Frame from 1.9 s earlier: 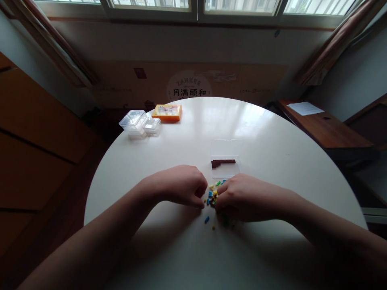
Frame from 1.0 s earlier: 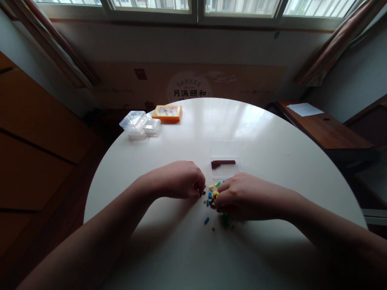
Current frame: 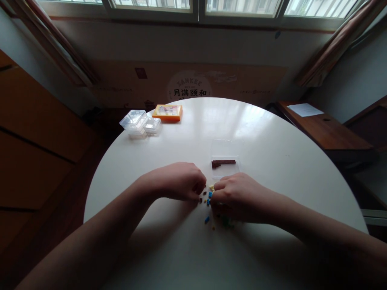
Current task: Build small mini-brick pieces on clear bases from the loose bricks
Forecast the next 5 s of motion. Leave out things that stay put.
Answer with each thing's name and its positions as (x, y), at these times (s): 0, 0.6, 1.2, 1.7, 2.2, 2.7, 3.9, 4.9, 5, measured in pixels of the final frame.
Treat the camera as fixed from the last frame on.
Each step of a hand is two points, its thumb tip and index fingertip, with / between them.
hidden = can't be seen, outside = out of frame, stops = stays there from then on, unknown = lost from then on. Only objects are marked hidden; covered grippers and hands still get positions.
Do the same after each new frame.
small brown mini-brick: (204, 193) (204, 193) (204, 193) (204, 193) (203, 189) hidden hidden (218, 169) (217, 170)
left hand: (198, 197)/(194, 198) (196, 198)/(194, 198) (194, 198)/(195, 201) (200, 192)/(194, 194) (200, 192)/(203, 199) (207, 186)/(208, 187) (210, 164)/(210, 165) (214, 170)/(210, 174) (214, 170)/(210, 174)
right hand: (220, 206)/(222, 208) (220, 206)/(221, 209) (229, 190)/(228, 191) (222, 209)/(224, 213) (223, 191)/(223, 192) (225, 177)/(223, 179) (224, 167)/(222, 169) (228, 169)/(219, 171) (227, 170)/(218, 172)

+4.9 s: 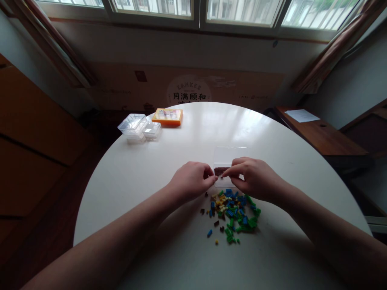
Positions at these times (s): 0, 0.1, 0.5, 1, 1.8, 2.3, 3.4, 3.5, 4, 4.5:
small brown mini-brick: (206, 194) (206, 194) (206, 194) (206, 194) (206, 194) (208, 191) (224, 172) stops
left hand: (218, 178)/(213, 182) (218, 178)/(214, 182) (217, 177)/(214, 181) (217, 177)/(213, 180) (201, 190)/(207, 193) (205, 192)/(210, 195) (227, 176)/(225, 165) (226, 176)/(225, 165) (213, 173)/(217, 171) (213, 176)/(216, 173)
right hand: (232, 177)/(222, 179) (231, 178)/(222, 180) (229, 176)/(218, 177) (235, 172)/(225, 174) (248, 178)/(238, 181) (246, 177)/(236, 179) (228, 178)/(225, 174) (228, 178)/(225, 174) (230, 175)/(227, 177) (230, 175)/(227, 176)

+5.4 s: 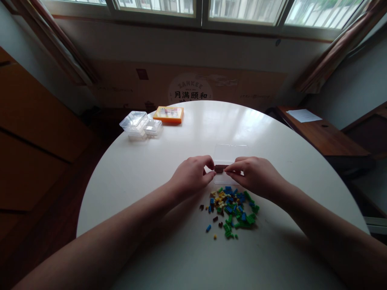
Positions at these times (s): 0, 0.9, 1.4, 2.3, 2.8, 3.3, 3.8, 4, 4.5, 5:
small brown mini-brick: (201, 207) (201, 207) (203, 206) (206, 199) (222, 193) hidden hidden hidden (225, 168) (224, 171)
left hand: (213, 174)/(213, 172) (198, 205)/(203, 208) (199, 203)/(201, 210) (203, 199)/(207, 203) (227, 201)/(224, 201) (234, 195)/(227, 194) (210, 164)/(210, 164) (216, 171)/(210, 170) (216, 174)/(211, 173) (216, 174)/(211, 173)
right hand: (229, 173)/(226, 174) (246, 190)/(245, 198) (246, 193)/(250, 202) (233, 196)/(228, 195) (233, 198)/(228, 194) (235, 197)/(227, 194) (246, 170)/(242, 169) (242, 169)/(237, 169) (232, 170)/(232, 175) (231, 172)/(227, 176)

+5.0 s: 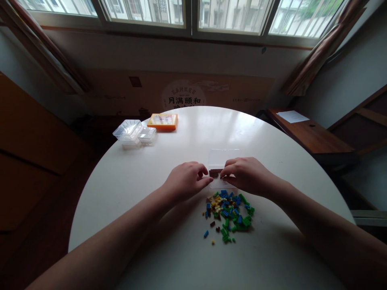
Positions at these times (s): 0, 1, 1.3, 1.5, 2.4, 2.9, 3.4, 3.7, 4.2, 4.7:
left hand: (211, 179)/(207, 178) (212, 180)/(207, 178) (211, 180)/(207, 178) (211, 179)/(207, 178) (211, 180)/(207, 179) (212, 180)/(206, 178) (208, 178)/(202, 180) (202, 200)/(195, 202) (206, 206)/(196, 208) (207, 207)/(196, 207)
right hand: (226, 176)/(222, 181) (223, 176)/(222, 178) (223, 175)/(222, 178) (222, 175)/(221, 178) (223, 176)/(222, 178) (223, 175)/(221, 177) (232, 166)/(230, 168) (242, 183)/(237, 184) (244, 199)/(235, 208) (239, 200)/(236, 207)

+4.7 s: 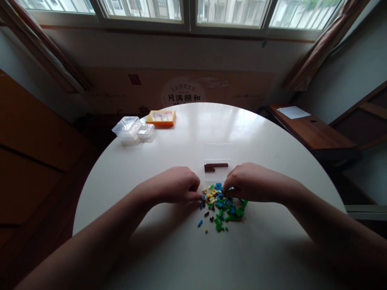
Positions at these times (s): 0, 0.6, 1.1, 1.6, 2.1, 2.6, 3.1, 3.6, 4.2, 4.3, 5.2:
oblong brown mini-brick: (207, 214) (207, 214) (207, 214) (207, 214) (208, 214) (220, 170) (217, 172) (214, 171) stops
right hand: (232, 192)/(230, 199) (233, 194)/(237, 198) (231, 193)/(237, 198) (230, 192)/(235, 198) (216, 210)/(222, 216) (225, 170)/(223, 172) (224, 171)/(219, 173) (223, 171)/(218, 173) (222, 170)/(217, 172) (222, 170)/(216, 172) (227, 164)/(220, 163)

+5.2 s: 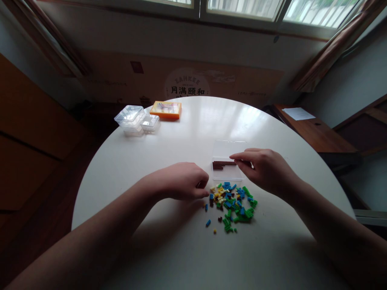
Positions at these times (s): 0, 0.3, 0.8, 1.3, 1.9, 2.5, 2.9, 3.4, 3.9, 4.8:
small brown mini-brick: (211, 204) (211, 204) (211, 204) (212, 205) (212, 204) (212, 203) (227, 168) (225, 168) (223, 167) (221, 167)
left hand: (206, 195)/(197, 195) (209, 196)/(198, 195) (211, 201)/(198, 195) (207, 196)/(197, 196) (207, 197)/(197, 196) (206, 196)/(197, 195) (216, 175)/(210, 174) (214, 175)/(213, 173) stops
right hand: (239, 162)/(231, 161) (235, 202)/(233, 207) (237, 210)/(242, 214) (225, 209)/(224, 215) (223, 211)/(227, 214) (222, 205)/(223, 208) (232, 168)/(230, 170) (235, 167)/(227, 170) (234, 167)/(224, 170) (231, 167)/(222, 169)

